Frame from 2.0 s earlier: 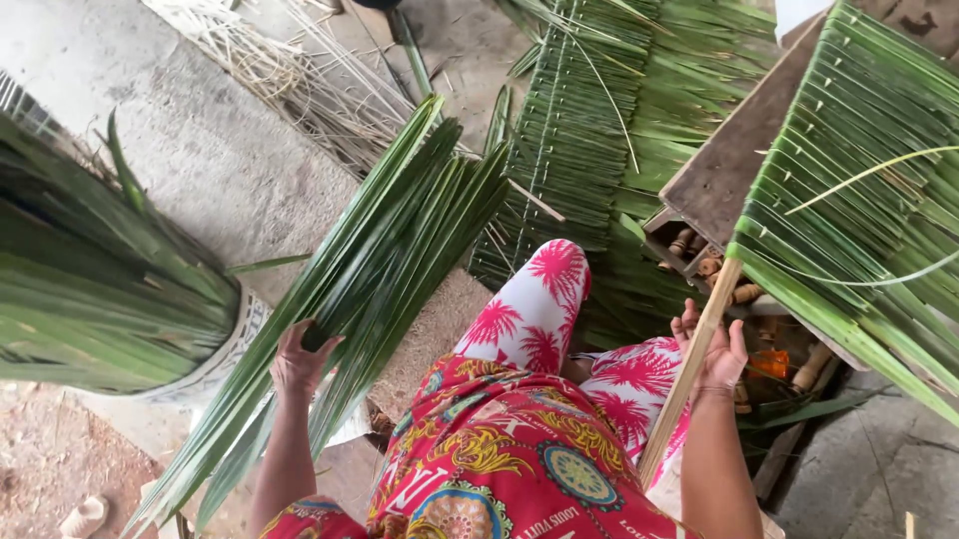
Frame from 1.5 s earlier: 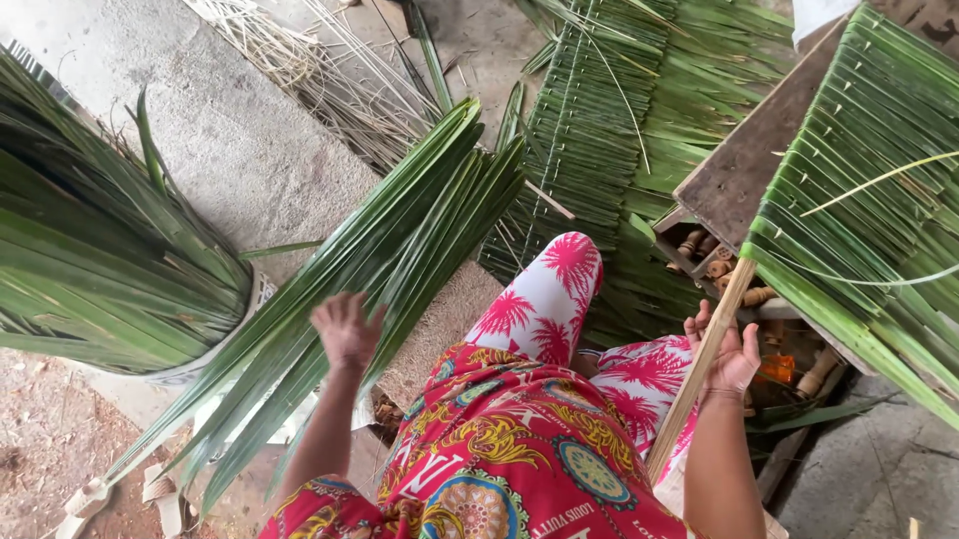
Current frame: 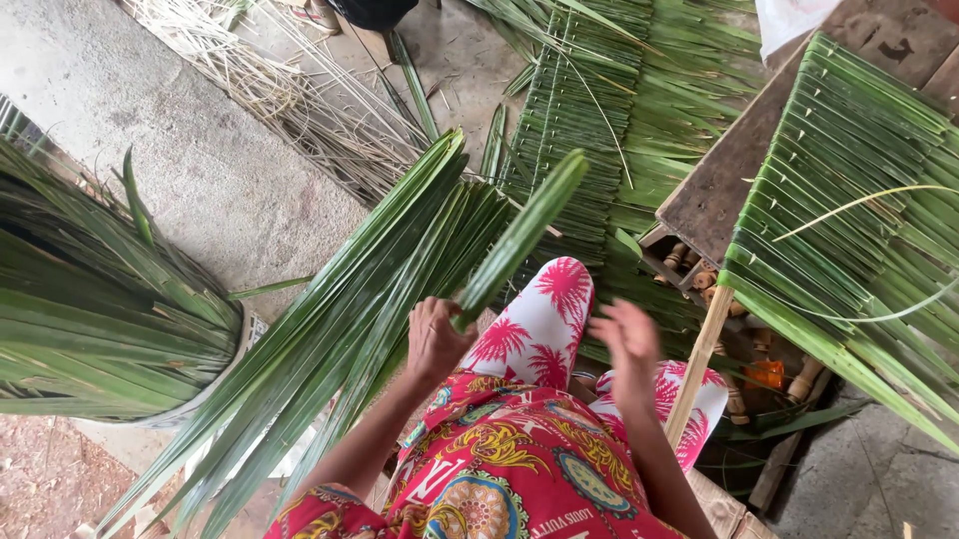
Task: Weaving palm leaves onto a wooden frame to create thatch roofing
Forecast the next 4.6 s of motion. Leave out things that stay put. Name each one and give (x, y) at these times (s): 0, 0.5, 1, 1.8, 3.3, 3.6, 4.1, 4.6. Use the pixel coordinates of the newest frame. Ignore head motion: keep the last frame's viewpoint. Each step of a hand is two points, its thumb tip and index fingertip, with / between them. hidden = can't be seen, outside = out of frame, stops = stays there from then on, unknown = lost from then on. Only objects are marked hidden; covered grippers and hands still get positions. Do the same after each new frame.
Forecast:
long green palm leaf: (468, 307) (507, 319) (507, 323) (505, 321) (595, 270) (661, 288) (655, 283) (644, 283)
long green palm leaf: hidden hidden hidden (462, 282) (605, 254) (670, 277) (663, 272) (653, 272)
left hand: (470, 328)/(456, 315) (425, 298)/(400, 287) (420, 308)/(388, 290) (491, 303)/(474, 261) (688, 346)/(712, 303) (705, 331)/(734, 296) (704, 320)/(728, 291) (713, 301)/(695, 298)
right hand: (606, 321)/(617, 301) (514, 286)/(506, 281) (520, 291)/(508, 282) (527, 294)/(516, 279) (738, 337)/(720, 333) (763, 330)/(743, 341) (752, 314)/(729, 329) (753, 315)/(734, 326)

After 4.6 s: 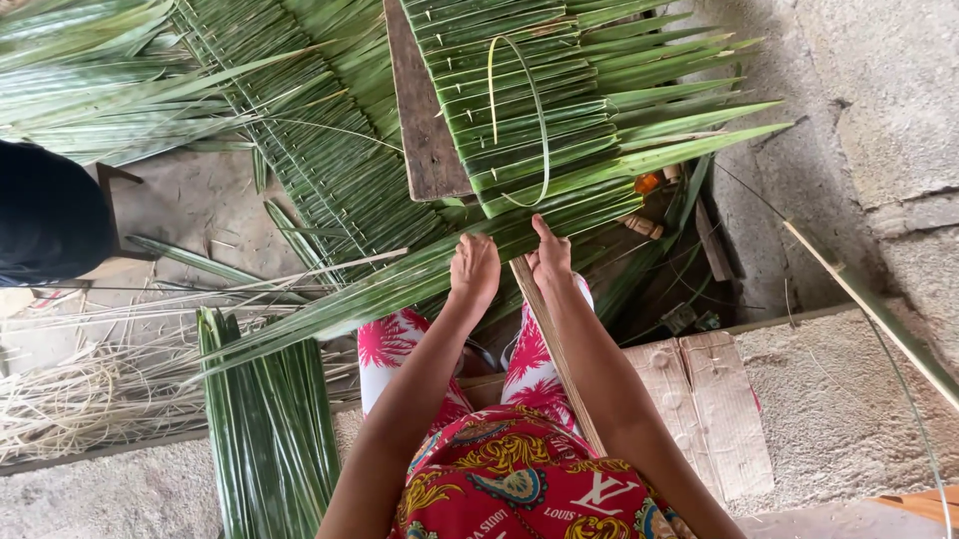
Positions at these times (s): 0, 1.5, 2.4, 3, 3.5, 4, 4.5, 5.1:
long green palm leaf: (442, 273) (559, 234) (555, 239) (554, 240) (556, 236) (552, 236) stops
long green palm leaf: (439, 259) (557, 222) (554, 227) (553, 228) (554, 224) (551, 224) stops
left hand: (491, 241)/(481, 249) (512, 229)/(507, 238) (513, 228)/(510, 235) (504, 221)/(502, 220) (493, 262)/(516, 264) (494, 258)/(526, 265) (496, 258)/(531, 269) (488, 257)/(526, 272)
right hand: (535, 214)/(539, 227) (590, 204)/(570, 231) (579, 221)/(580, 233) (581, 223)/(585, 240) (584, 222)/(591, 244) (582, 205)/(592, 230) (576, 205)/(586, 224) (575, 205)/(584, 226)

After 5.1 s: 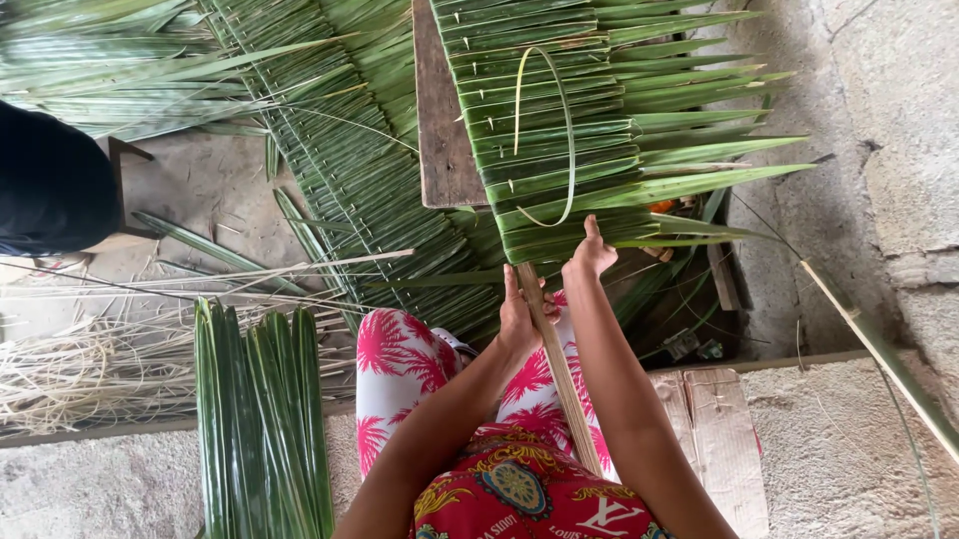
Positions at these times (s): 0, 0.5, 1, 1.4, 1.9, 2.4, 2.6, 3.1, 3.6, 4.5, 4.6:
thin pale stitching strip: (553, 67) (553, 67) (553, 67) (553, 67) (553, 67) (560, 61) (554, 74) (534, 150) (551, 165) (635, 276) (623, 161)
left hand: (503, 264)/(540, 281) (508, 261)/(542, 280) (519, 215)/(507, 239) (521, 216)/(508, 236) (521, 217)/(513, 234) (510, 153)/(509, 143) (518, 145)/(514, 144) (518, 202)/(518, 206) (521, 204)/(518, 208) (527, 208)/(523, 211) (531, 217)/(528, 215)
right hand: (593, 215)/(601, 237) (595, 212)/(603, 235) (591, 207)/(595, 231) (592, 206)/(591, 228) (540, 216)/(547, 238) (532, 205)/(549, 227) (527, 209)/(540, 224) (535, 210)/(545, 225) (537, 215)/(551, 231) stops

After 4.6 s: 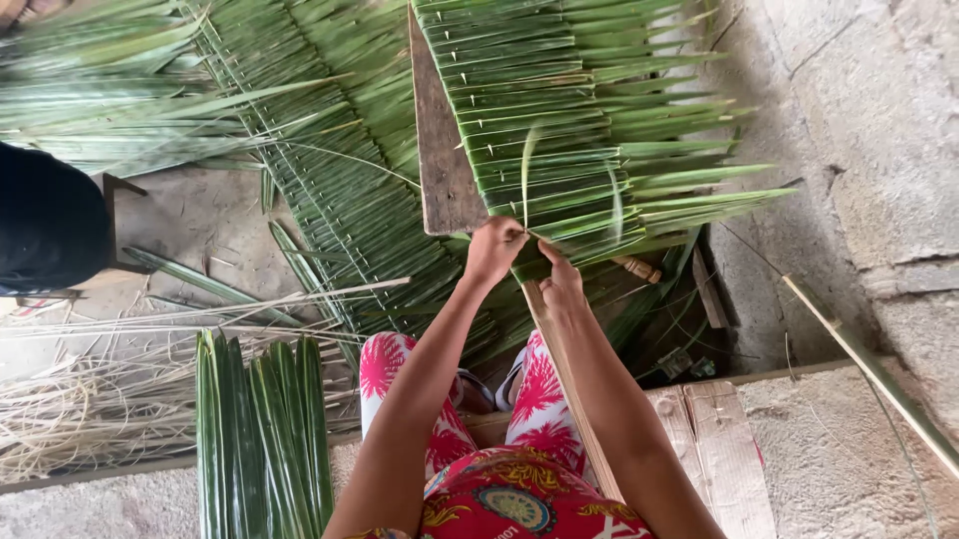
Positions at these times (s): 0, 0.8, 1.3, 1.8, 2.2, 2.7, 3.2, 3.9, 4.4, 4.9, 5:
thin pale stitching strip: (611, 180) (627, 216) (586, 215) (588, 217) (575, 225) (547, 212) (532, 201) (514, 188) (514, 199) (515, 191) (508, 187)
left hand: (525, 236)/(521, 233) (487, 273)/(502, 266) (514, 276)/(519, 272) (518, 264)/(522, 276) (511, 269)/(517, 271) (513, 243)/(514, 248) (541, 182)/(555, 170) (508, 177)/(505, 177) (511, 207)/(505, 193) (519, 250)/(523, 249) (514, 246)/(518, 247)

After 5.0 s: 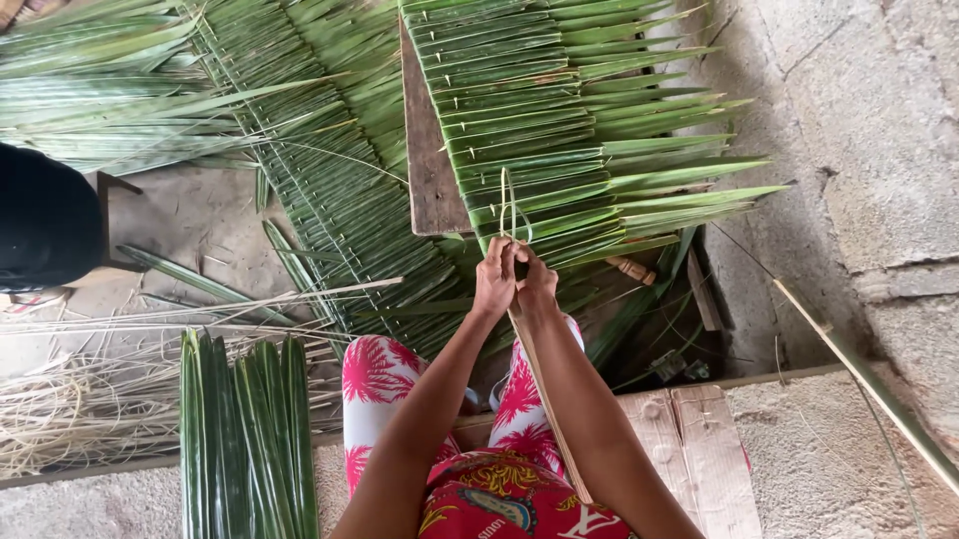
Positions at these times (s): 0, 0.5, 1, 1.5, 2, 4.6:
palm thatch panel on a wooden stick: (530, 142) (527, 145) (524, 146) (527, 148) (528, 142) (513, 178)
thin pale stitching strip: (509, 186) (523, 221) (514, 179) (535, 251) (538, 251) (512, 152)
left hand: (514, 244)/(518, 246) (541, 293)/(550, 297) (534, 277)/(543, 280) (554, 346)/(571, 354) (557, 356)/(570, 362) outside
right hand: (530, 241)/(533, 244) (536, 297)/(526, 303) (525, 235)/(531, 240) (511, 233)/(530, 259) (513, 234)/(538, 265) (551, 300)/(526, 296)

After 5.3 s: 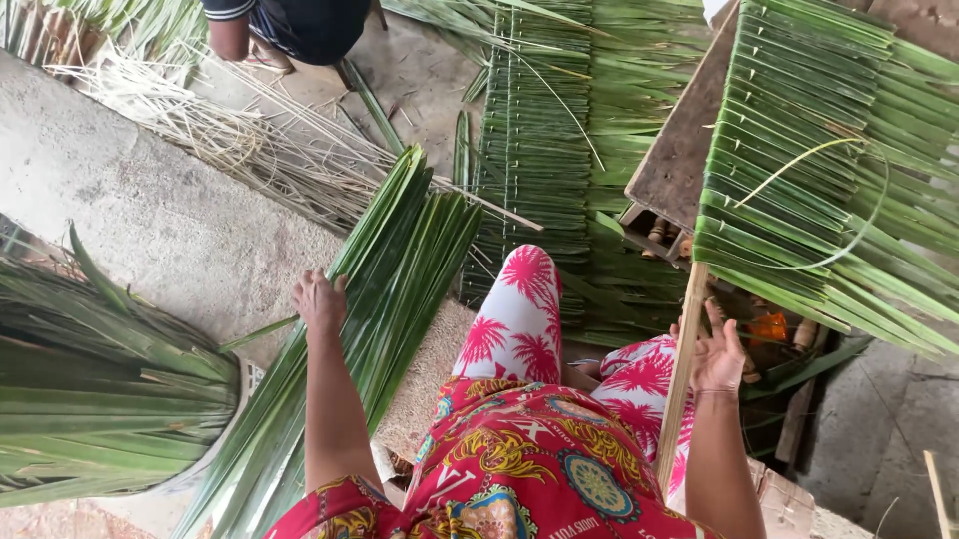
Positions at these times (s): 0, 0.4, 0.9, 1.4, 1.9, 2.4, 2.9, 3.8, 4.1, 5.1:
long green palm leaf: (333, 284) (333, 282) (330, 301) (497, 339) (498, 346) (499, 341) (491, 324) (513, 311) (518, 315) (630, 254)
long green palm leaf: hidden hidden hidden hidden (374, 322) (379, 318) (421, 292) (505, 296) (510, 300) (638, 241)
left hand: (343, 275)/(322, 270) (343, 274)/(323, 269) (355, 257)/(349, 244) (495, 331)/(497, 312) (413, 306)/(388, 296) (418, 304)/(392, 294) (458, 264)/(446, 235) (526, 290)/(522, 266) (533, 295)/(531, 271) (681, 287)/(697, 254)
right hand: (733, 317)/(708, 301) (736, 324)/(712, 308) (737, 343)/(755, 336) (541, 299)/(533, 283) (517, 316)/(510, 298) (520, 317)/(512, 297) (530, 284)/(524, 272) (545, 286)/(540, 280) (548, 287)/(546, 290) (727, 273)/(720, 282)

